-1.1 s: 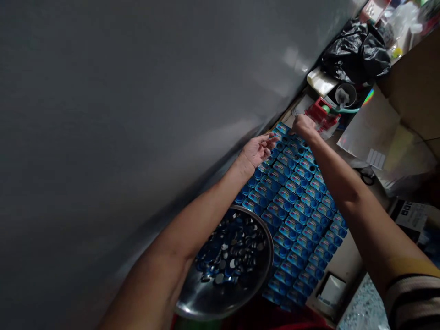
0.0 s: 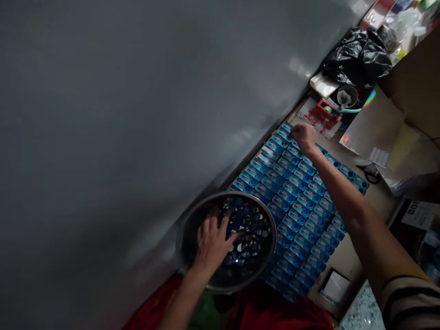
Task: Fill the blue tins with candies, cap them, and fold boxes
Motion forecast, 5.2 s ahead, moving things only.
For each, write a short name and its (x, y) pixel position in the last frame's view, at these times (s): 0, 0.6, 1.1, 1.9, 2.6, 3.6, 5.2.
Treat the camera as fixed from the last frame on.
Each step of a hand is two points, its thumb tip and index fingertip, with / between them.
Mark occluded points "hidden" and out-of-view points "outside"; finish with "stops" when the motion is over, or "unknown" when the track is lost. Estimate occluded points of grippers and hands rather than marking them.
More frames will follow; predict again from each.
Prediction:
handful of round blue caps: hidden (228, 220) (269, 178) (268, 158) (287, 166) (286, 151) (295, 164)
left hand: (238, 226)/(231, 212) (239, 198)/(240, 200) (280, 166)/(286, 165) (273, 148)/(278, 147) (294, 158)/(298, 155) (291, 145)/(294, 144) (299, 158)/(301, 153)
right hand: (294, 134)/(290, 131) (290, 137)/(291, 131) (285, 170)/(278, 166) (279, 141)/(281, 134) (302, 154)/(297, 151) (308, 143)/(309, 137) (305, 162)/(300, 159)

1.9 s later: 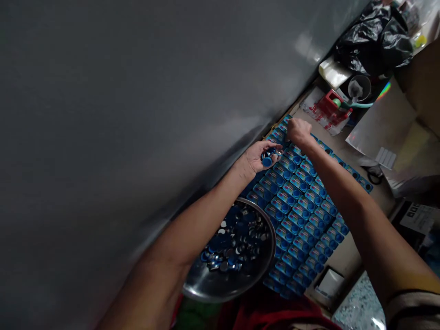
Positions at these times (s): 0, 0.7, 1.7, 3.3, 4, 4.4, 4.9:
handful of round blue caps: (269, 158) (290, 167) (289, 151) (298, 165) (286, 160) (293, 164) (285, 159)
left hand: (275, 146)/(280, 146) (298, 158)/(302, 155) (295, 143)/(299, 142) (303, 158)/(305, 153) (290, 152)/(297, 149) (302, 154)/(303, 153) (292, 153)/(297, 147)
right hand: (281, 137)/(283, 130) (307, 155)/(301, 151) (313, 141)/(313, 134) (309, 163)/(304, 158) (306, 146)/(303, 140) (301, 158)/(296, 151) (304, 152)/(304, 149)

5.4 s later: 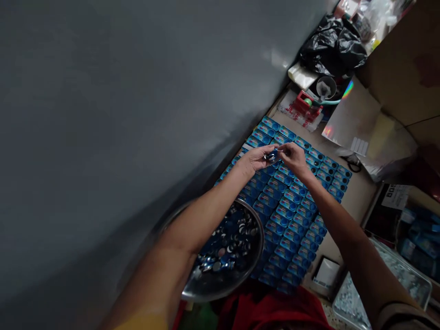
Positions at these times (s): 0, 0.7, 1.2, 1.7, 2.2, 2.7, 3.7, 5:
handful of round blue caps: (272, 157) (285, 156) (288, 161) (286, 160) (284, 163) (287, 171) (292, 163) (300, 154)
left hand: (276, 151)/(281, 144) (291, 144)/(295, 145) (296, 148)/(297, 152) (291, 146)/(298, 150) (286, 161)/(294, 151) (291, 172)/(301, 159) (296, 162)/(300, 148) (304, 143)/(306, 144)
right hand: (282, 152)/(279, 151) (309, 146)/(308, 142) (306, 147)/(304, 145) (309, 152)/(306, 150) (303, 153)/(303, 148) (294, 167)/(291, 165) (293, 163)/(291, 160) unknown

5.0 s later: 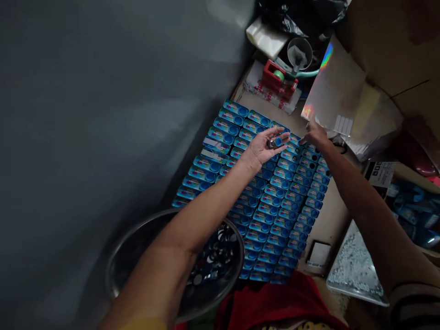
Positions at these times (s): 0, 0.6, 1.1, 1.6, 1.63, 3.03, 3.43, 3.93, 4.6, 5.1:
handful of round blue caps: (276, 142) (283, 161) (279, 149) hidden hidden hidden hidden hidden hidden hidden
handful of round blue caps: hidden hidden hidden hidden hidden (188, 248) (190, 251) (282, 218) (301, 181) (300, 181)
left hand: (278, 128)/(281, 130) (288, 150)/(292, 150) (279, 135)/(285, 137) (273, 137)/(283, 138) (268, 136)/(277, 134) (180, 249)/(192, 231) (193, 227)/(203, 227) (294, 199)/(288, 201) (307, 170)/(307, 173) (305, 162)/(305, 172)

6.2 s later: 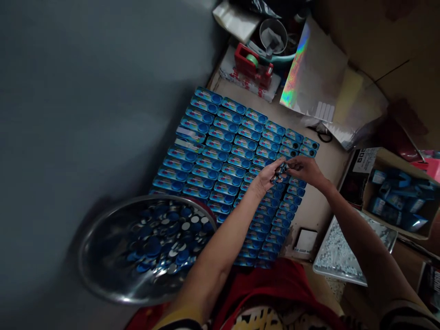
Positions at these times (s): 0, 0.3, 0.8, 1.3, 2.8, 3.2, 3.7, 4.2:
handful of round blue caps: (280, 171) (282, 171) (275, 166) (276, 173) hidden (294, 164) (293, 155) (292, 166)
left hand: (287, 157)/(285, 164) (286, 156)/(287, 162) (279, 150)/(279, 157) (280, 160)/(279, 165) unknown
right hand: (287, 170)/(286, 166) (300, 151)/(297, 151) (297, 142)/(301, 139) (282, 172)/(279, 169) (286, 171)/(291, 172) (306, 160)/(310, 159) (315, 143)/(317, 142) (304, 155)/(303, 152)

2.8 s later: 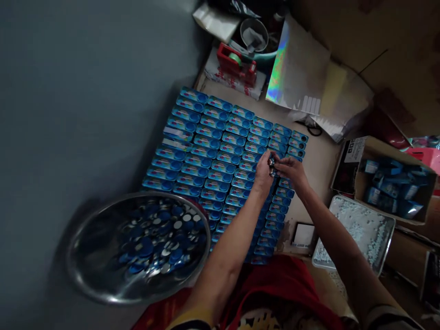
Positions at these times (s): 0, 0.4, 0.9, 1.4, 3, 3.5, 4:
handful of round blue caps: hidden (283, 156) (281, 147) (281, 158) (254, 196) hidden hidden
right hand: (273, 162)/(280, 163) (293, 150)/(298, 150) (304, 136)/(307, 135) (292, 146)/(291, 144) (303, 208)/(303, 209) (303, 152)/(301, 151) (298, 149)/(305, 142)

